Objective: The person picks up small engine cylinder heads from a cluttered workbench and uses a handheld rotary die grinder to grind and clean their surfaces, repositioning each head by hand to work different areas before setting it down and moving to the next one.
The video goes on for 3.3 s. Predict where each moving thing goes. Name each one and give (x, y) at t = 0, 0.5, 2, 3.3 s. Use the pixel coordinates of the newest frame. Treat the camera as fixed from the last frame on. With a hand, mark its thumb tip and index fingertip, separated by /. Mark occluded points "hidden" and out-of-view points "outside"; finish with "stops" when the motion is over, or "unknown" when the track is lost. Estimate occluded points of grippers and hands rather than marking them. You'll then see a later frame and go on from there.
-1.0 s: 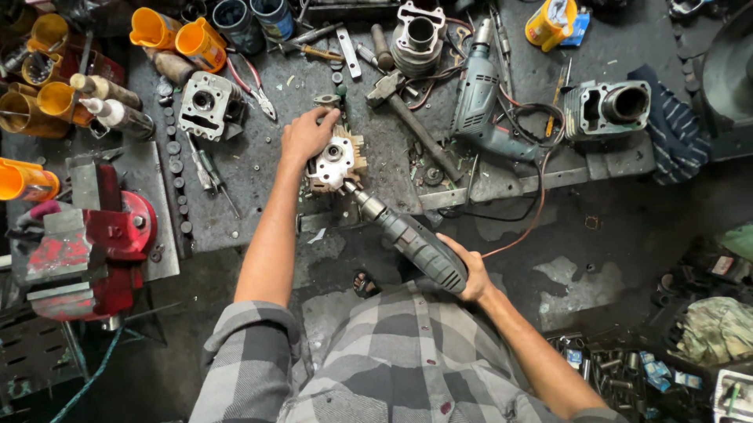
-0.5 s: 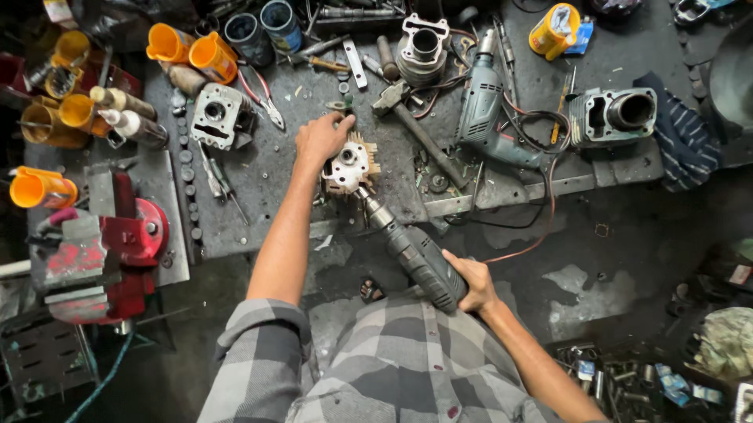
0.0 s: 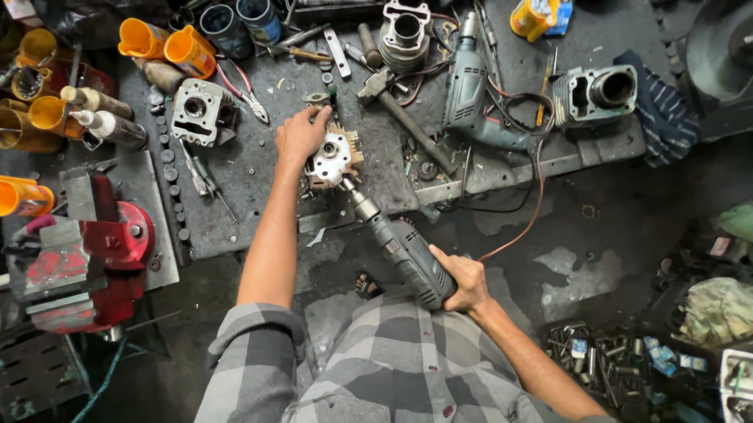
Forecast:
gray handheld rotary grinder: (404, 254) (428, 204) (354, 172) (432, 153)
cream finned cylinder head: (333, 156) (336, 154) (321, 186) (346, 186)
left hand: (327, 110)/(317, 111) (320, 109)/(312, 111) (336, 203)/(302, 188) (248, 179)/(283, 174)
right hand: (439, 292)/(435, 245) (480, 255)/(453, 189) (401, 219)/(373, 178) (498, 155)/(436, 124)

